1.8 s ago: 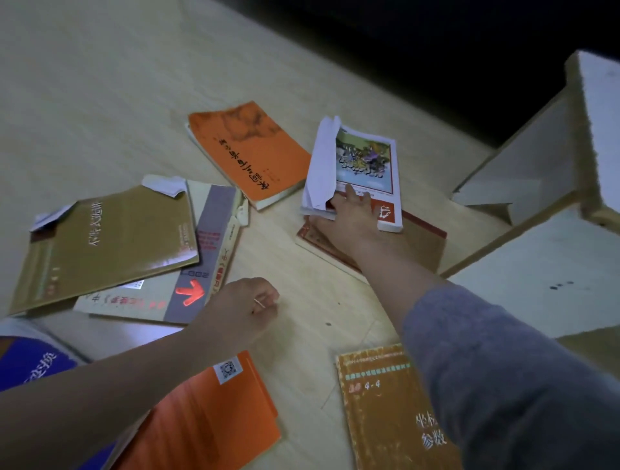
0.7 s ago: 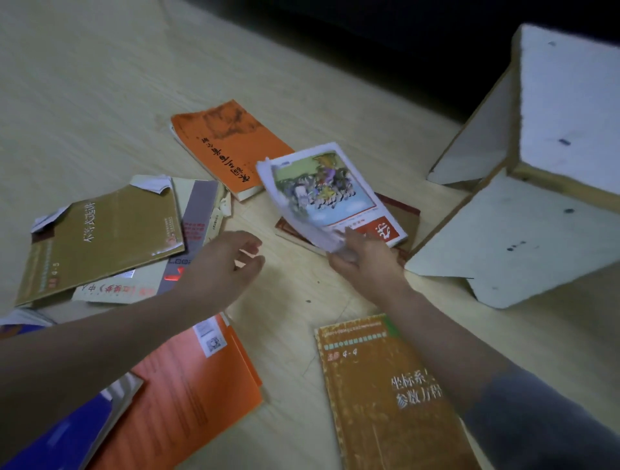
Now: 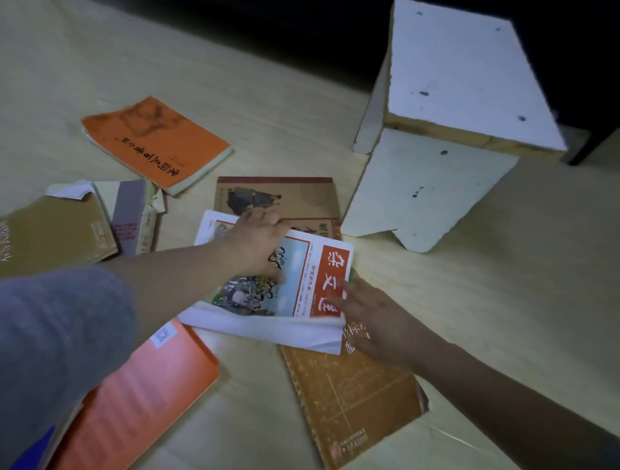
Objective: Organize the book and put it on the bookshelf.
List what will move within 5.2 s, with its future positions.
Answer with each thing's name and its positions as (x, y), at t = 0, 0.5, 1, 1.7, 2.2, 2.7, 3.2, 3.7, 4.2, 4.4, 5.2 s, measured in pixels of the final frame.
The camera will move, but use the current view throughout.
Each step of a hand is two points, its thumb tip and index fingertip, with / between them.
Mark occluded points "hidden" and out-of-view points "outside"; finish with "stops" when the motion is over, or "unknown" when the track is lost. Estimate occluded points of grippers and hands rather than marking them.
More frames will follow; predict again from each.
white magazine with red title and cartoon cover: (268, 283) (259, 290) (331, 334) (348, 268) stops
brown math textbook with green corner: (351, 388) (350, 378) (456, 301) (329, 366) (357, 365) (348, 355) stops
blue math textbook: (34, 451) (34, 451) (34, 451) (34, 451) (34, 451) (34, 451) (34, 451) (34, 451) (34, 451) (34, 451) outside
olive textbook with folded corners: (44, 235) (44, 235) (44, 235) (44, 235) (44, 235) (44, 235) (44, 235) (44, 235) outside stops
left hand: (286, 284)/(286, 222) (280, 256)/(253, 234) (307, 305)/(288, 320) (247, 270)/(269, 303) (318, 302)/(312, 302) (314, 306)/(307, 282) (289, 315)/(283, 298) (126, 298)/(128, 286) (56, 280)/(44, 267) (55, 274)/(40, 260) (49, 271)/(41, 258)
right hand: (345, 337)/(328, 288) (372, 348)/(387, 349) (493, 276)/(493, 283) (382, 343)/(374, 357) (406, 350)/(422, 378) (394, 351)/(412, 372) (365, 332)/(378, 337) (220, 314)/(226, 310) (125, 353)/(132, 350) (77, 382)/(89, 372) (42, 423)/(90, 411)

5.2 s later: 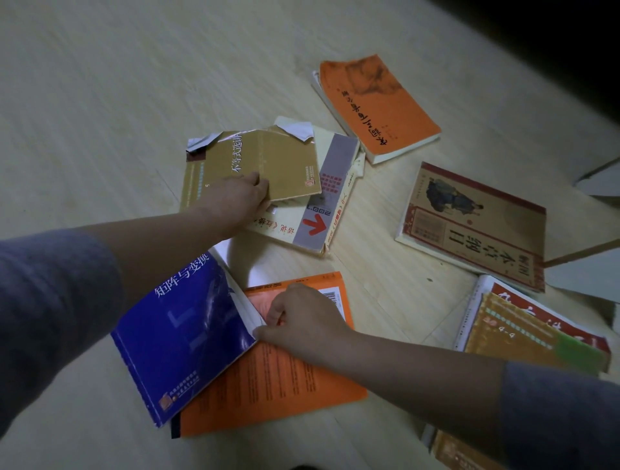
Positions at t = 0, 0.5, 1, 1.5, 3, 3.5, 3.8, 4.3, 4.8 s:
blue math textbook: (184, 334) (255, 327) (321, 341) (325, 344) (572, 412) outside outside (494, 469) outside
olive textbook with folded corners: (252, 172) (270, 176) (322, 194) (323, 197) (477, 311) (507, 350) (543, 349) (524, 374) (499, 392)
left hand: (270, 195)/(262, 179) (282, 208)/(284, 190) (352, 231)/(347, 226) (360, 225)/(357, 227) (483, 323)/(453, 335) (511, 318)/(529, 317) (552, 317)/(573, 320) (552, 351)/(536, 319) (491, 361)/(503, 352)
right hand: (251, 324)/(275, 330) (356, 315)/(364, 317) (419, 345)/(425, 305) (407, 326)/(405, 317) outside outside outside (609, 443)/(607, 437) outside/(571, 465)

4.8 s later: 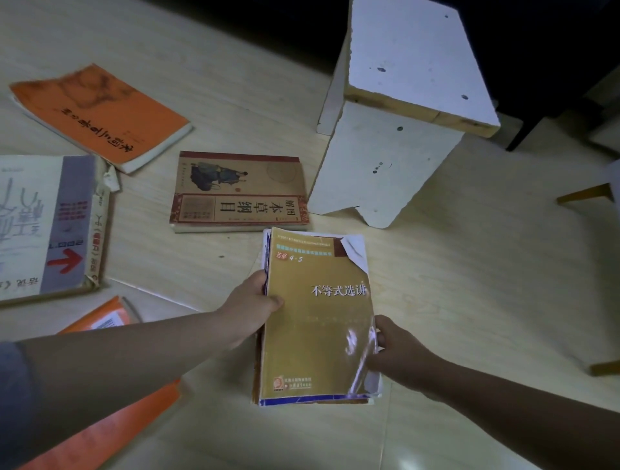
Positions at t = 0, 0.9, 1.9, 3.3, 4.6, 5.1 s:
white magazine with red title and cartoon cover: (265, 247) (310, 234) (309, 233) (379, 201) outside outside
olive textbook with folded corners: (318, 315) (313, 318) (315, 320) (342, 268) (616, 239) outside
left hand: (281, 297)/(288, 285) (272, 301)/(261, 266) (292, 313)/(277, 304) (293, 273)/(293, 248) (577, 237)/(543, 233) outside
right hand: (371, 364)/(359, 338) (353, 356)/(350, 309) (361, 367)/(366, 332) (375, 278)/(384, 259) outside outside

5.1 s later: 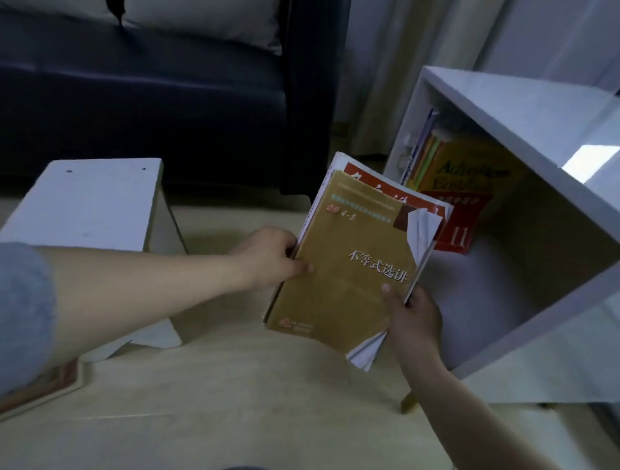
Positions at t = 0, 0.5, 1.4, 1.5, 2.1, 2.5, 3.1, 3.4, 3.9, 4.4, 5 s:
white magazine with red title and cartoon cover: (392, 188) (418, 174) (465, 155) (464, 153) (474, 160) (468, 156) (462, 155) stops
blue math textbook: hidden hidden hidden hidden hidden (435, 197) (433, 195) (430, 196) (429, 198) (426, 200) (421, 200)
olive textbook with folded corners: (351, 266) (375, 236) (440, 221) (442, 218) (459, 214) (460, 208) (451, 203) (450, 202) (449, 203) (446, 203) (443, 202)
left hand: (313, 264)/(296, 264) (349, 234)/(339, 233) (409, 223)/(399, 223) (412, 221)/(402, 221) (426, 223)/(416, 221) (424, 224)/(414, 222) (412, 232)/(402, 233) (409, 231)/(397, 237) (402, 235)/(395, 236) (396, 236)/(390, 236) (389, 234)/(385, 230)
right hand: (387, 283)/(385, 283) (414, 261)/(421, 265) (473, 242)/(481, 244) (470, 237)/(486, 236) (474, 214)/(520, 232) (465, 208)/(503, 223) (447, 214)/(469, 222) (444, 210)/(465, 219) (443, 220)/(465, 224) (441, 225)/(467, 226) (433, 225)/(460, 227)

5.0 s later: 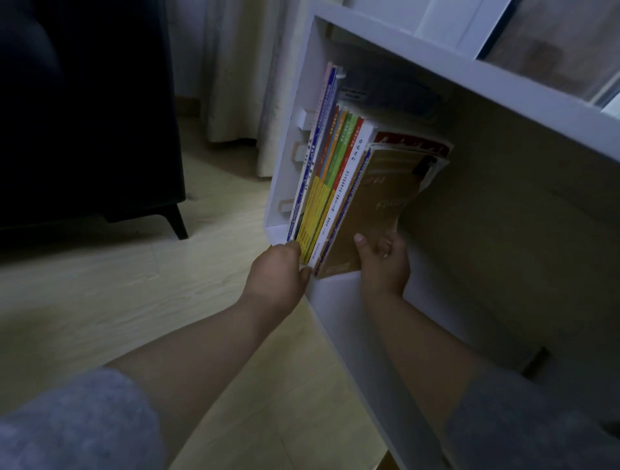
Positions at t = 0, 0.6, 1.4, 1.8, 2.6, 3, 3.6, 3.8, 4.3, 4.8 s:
left hand: (307, 260)/(298, 254) (254, 294)/(242, 271) outside unknown
right hand: (358, 236)/(384, 229) (288, 320)/(299, 295) outside unknown

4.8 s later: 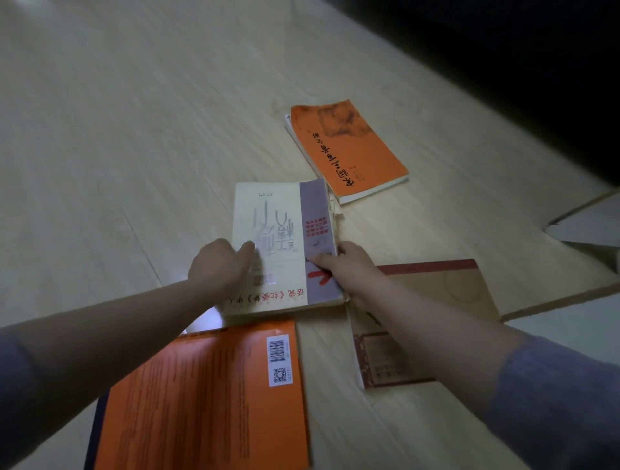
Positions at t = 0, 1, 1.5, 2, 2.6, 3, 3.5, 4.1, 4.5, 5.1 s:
tan book with maroon trim and robed figure: (426, 315) (426, 315) (426, 315) (426, 315) (426, 315) (426, 315) (426, 315) (351, 389) (354, 393) (401, 320)
cream book with purple stripe and red arrow: (283, 247) (431, 392) (422, 321) (420, 317) (411, 323) (414, 319) (420, 341) (424, 368) (424, 366) (450, 345)
left hand: (245, 241)/(232, 266) (440, 323)/(422, 305) (427, 265)/(414, 289) (390, 261)/(391, 287) (408, 282)/(398, 298) (412, 258)/(391, 259) (427, 275)/(418, 263) (431, 317)/(381, 310) (423, 302)/(397, 290) (475, 351)/(434, 305)
right hand: (308, 253)/(313, 252) (483, 348)/(482, 340) (515, 331)/(538, 324) (495, 342)/(499, 368) (457, 358)/(445, 366) (442, 357)/(427, 380) (429, 368)/(420, 383) (464, 367)/(463, 368) (465, 382)/(472, 380) (494, 357)/(461, 344)

